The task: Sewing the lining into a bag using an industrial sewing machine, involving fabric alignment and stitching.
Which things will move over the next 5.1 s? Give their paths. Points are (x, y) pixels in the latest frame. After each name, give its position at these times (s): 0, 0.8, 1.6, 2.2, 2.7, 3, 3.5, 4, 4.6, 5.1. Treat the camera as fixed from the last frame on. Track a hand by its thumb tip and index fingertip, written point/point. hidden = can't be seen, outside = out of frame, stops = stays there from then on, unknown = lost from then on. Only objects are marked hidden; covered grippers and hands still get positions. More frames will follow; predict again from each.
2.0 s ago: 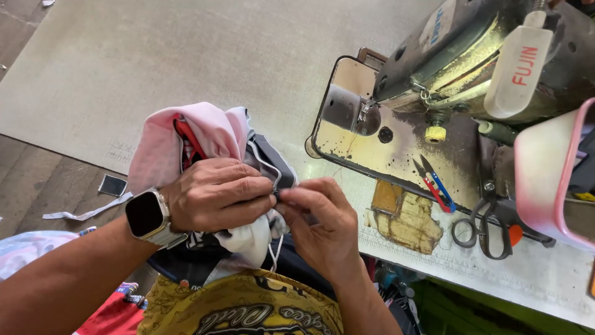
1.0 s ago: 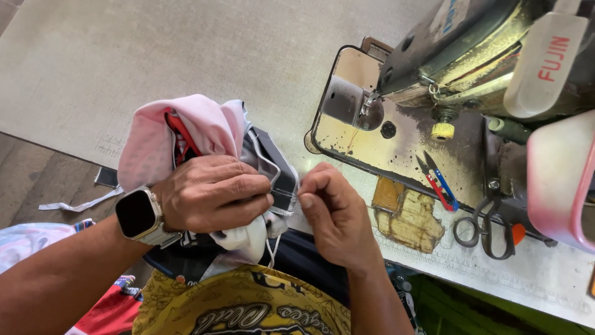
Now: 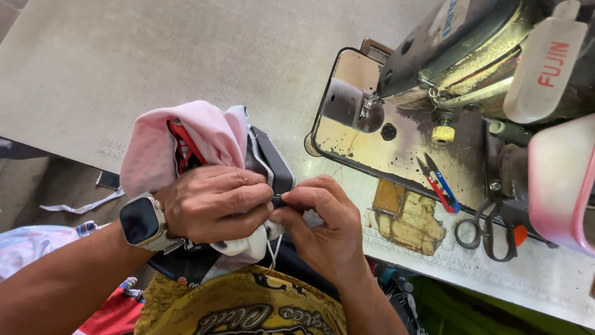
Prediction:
pink, red and black patterned fabric piece: (208, 162) (206, 163) (209, 164) (207, 163) (210, 162) (212, 163) (210, 166) (209, 163) (208, 164) (225, 162)
left hand: (269, 204)/(263, 205) (266, 207)/(262, 212) (261, 216)/(270, 217) (266, 214)/(269, 216) (273, 209)/(279, 192) (269, 217)/(265, 217) (268, 212)/(269, 214) (268, 216)/(269, 217) (269, 212)/(274, 189) (293, 211)/(294, 202)
right hand: (273, 212)/(285, 199) (290, 196)/(286, 192) (288, 204)/(283, 208) (304, 199)/(298, 195) (322, 220)/(316, 233) (313, 195)/(305, 193) (295, 212)/(292, 194) (274, 205)/(289, 206) (271, 229)/(297, 213) (425, 185)/(462, 165)

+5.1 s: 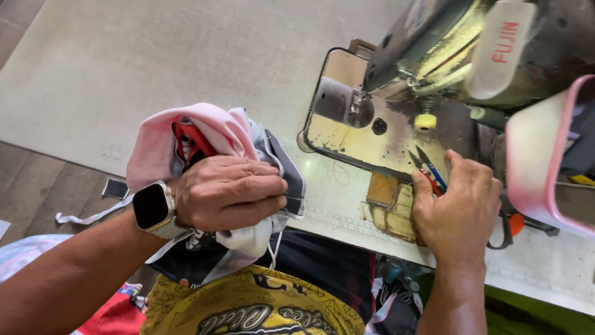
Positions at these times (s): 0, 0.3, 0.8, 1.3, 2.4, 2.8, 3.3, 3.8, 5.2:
pink, red and black patterned fabric piece: (214, 156) (242, 154) (247, 157) stops
red and blue thread snips: (430, 174) (441, 178) (337, 230) (333, 222) (334, 216) (334, 212) stops
left hand: (282, 201)/(282, 192) (309, 200)/(307, 188) (312, 211)/(304, 209) (312, 208)/(302, 208) (310, 204)/(304, 205) stops
right hand: (416, 175)/(451, 154) (428, 178)/(442, 179) (325, 225)/(317, 225) (323, 225)/(317, 225) (319, 219)/(313, 220) (320, 212)/(314, 216) stops

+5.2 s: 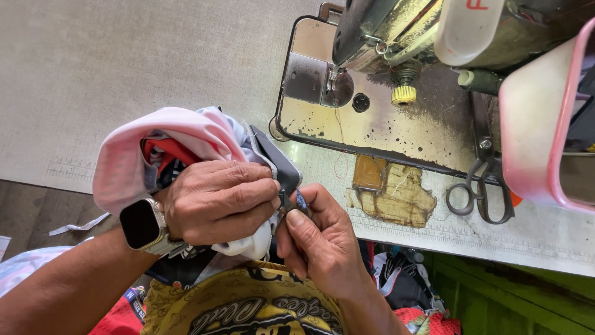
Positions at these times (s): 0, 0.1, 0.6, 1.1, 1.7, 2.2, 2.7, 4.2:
pink, red and black patterned fabric piece: (195, 161) (195, 161) (194, 161) (193, 161) (195, 160) (194, 158) (194, 160) (181, 168)
red and blue thread snips: (300, 214) (300, 214) (300, 214) (300, 213) (302, 210) (298, 211) (298, 211) (310, 200)
left hand: (275, 204)/(267, 205) (274, 204)/(267, 205) (274, 202)/(267, 201) (274, 201)/(266, 202) (271, 207)/(267, 204) (267, 207)/(263, 202) (270, 205)/(266, 202) (264, 213)/(264, 216)
right hand: (293, 213)/(289, 214) (292, 213)/(289, 212) (293, 213)/(287, 210) (294, 212)/(287, 209) (290, 213)/(285, 216) (290, 213)/(283, 211) (289, 211)/(285, 212) (278, 194)/(284, 197)

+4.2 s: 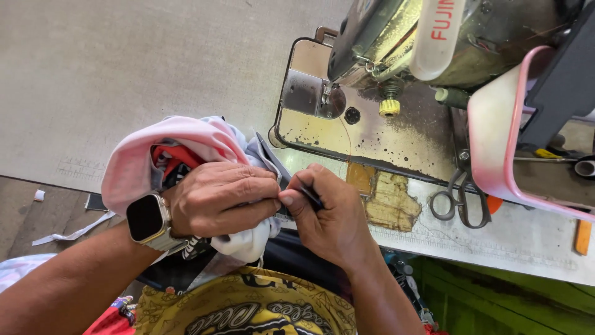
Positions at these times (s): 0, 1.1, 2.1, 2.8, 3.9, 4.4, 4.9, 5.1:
pink, red and black patterned fabric piece: (197, 164) (193, 165) (190, 161) (246, 225) (275, 228) (280, 220) (286, 212) (286, 211)
red and blue thread snips: (311, 196) (306, 203) (334, 209) (352, 217) (330, 249) (341, 223) (327, 217) (327, 214)
left hand: (272, 204)/(270, 209) (272, 207)/(268, 202) (266, 179)/(278, 172) (264, 201)/(281, 188) (293, 201)/(307, 193) (305, 193)/(311, 206) (310, 176)/(318, 172) (310, 175)/(324, 163)
right hand: (283, 190)/(287, 194) (298, 204)/(298, 214) (303, 246)/(318, 198) (319, 199)/(317, 201) (298, 231)/(306, 214) (328, 217)/(302, 217) (321, 205)/(302, 210) (322, 203)/(303, 209)

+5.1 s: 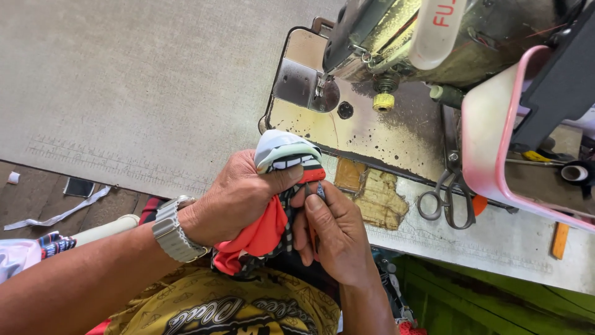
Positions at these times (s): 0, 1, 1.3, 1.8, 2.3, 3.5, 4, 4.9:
left hand: (301, 169)/(316, 157) (298, 168)/(314, 157) (296, 167)/(300, 173) (295, 167)/(295, 180) (293, 167)/(301, 165) (292, 168)/(295, 174) (293, 168)/(297, 176) (291, 168)/(296, 179)

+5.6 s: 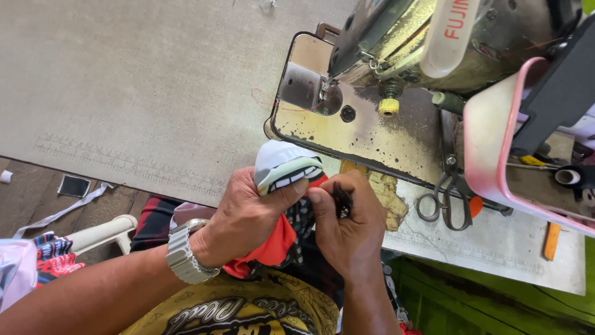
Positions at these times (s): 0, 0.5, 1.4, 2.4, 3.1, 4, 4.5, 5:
pink, red and black patterned fabric piece: (284, 212) (275, 212) (275, 211) (274, 210) (281, 218) (272, 230) (232, 233) (220, 236)
red and blue thread snips: (341, 200) (369, 196) (331, 215) (330, 211) (368, 209) (341, 200) (340, 232) (302, 254)
left hand: (307, 184)/(316, 180) (304, 171)/(307, 168) (298, 182)/(311, 174) (291, 176)/(299, 175) (304, 195)/(316, 182) (304, 250)/(315, 232) (241, 260)/(246, 256) (236, 269)/(237, 261)
right hand: (317, 191)/(322, 198) (355, 188)/(348, 199) (324, 214)/(305, 215) (320, 206)/(305, 213) (347, 204)/(337, 214) (319, 233)/(310, 159) (307, 241)/(293, 212) (256, 251)/(254, 236)

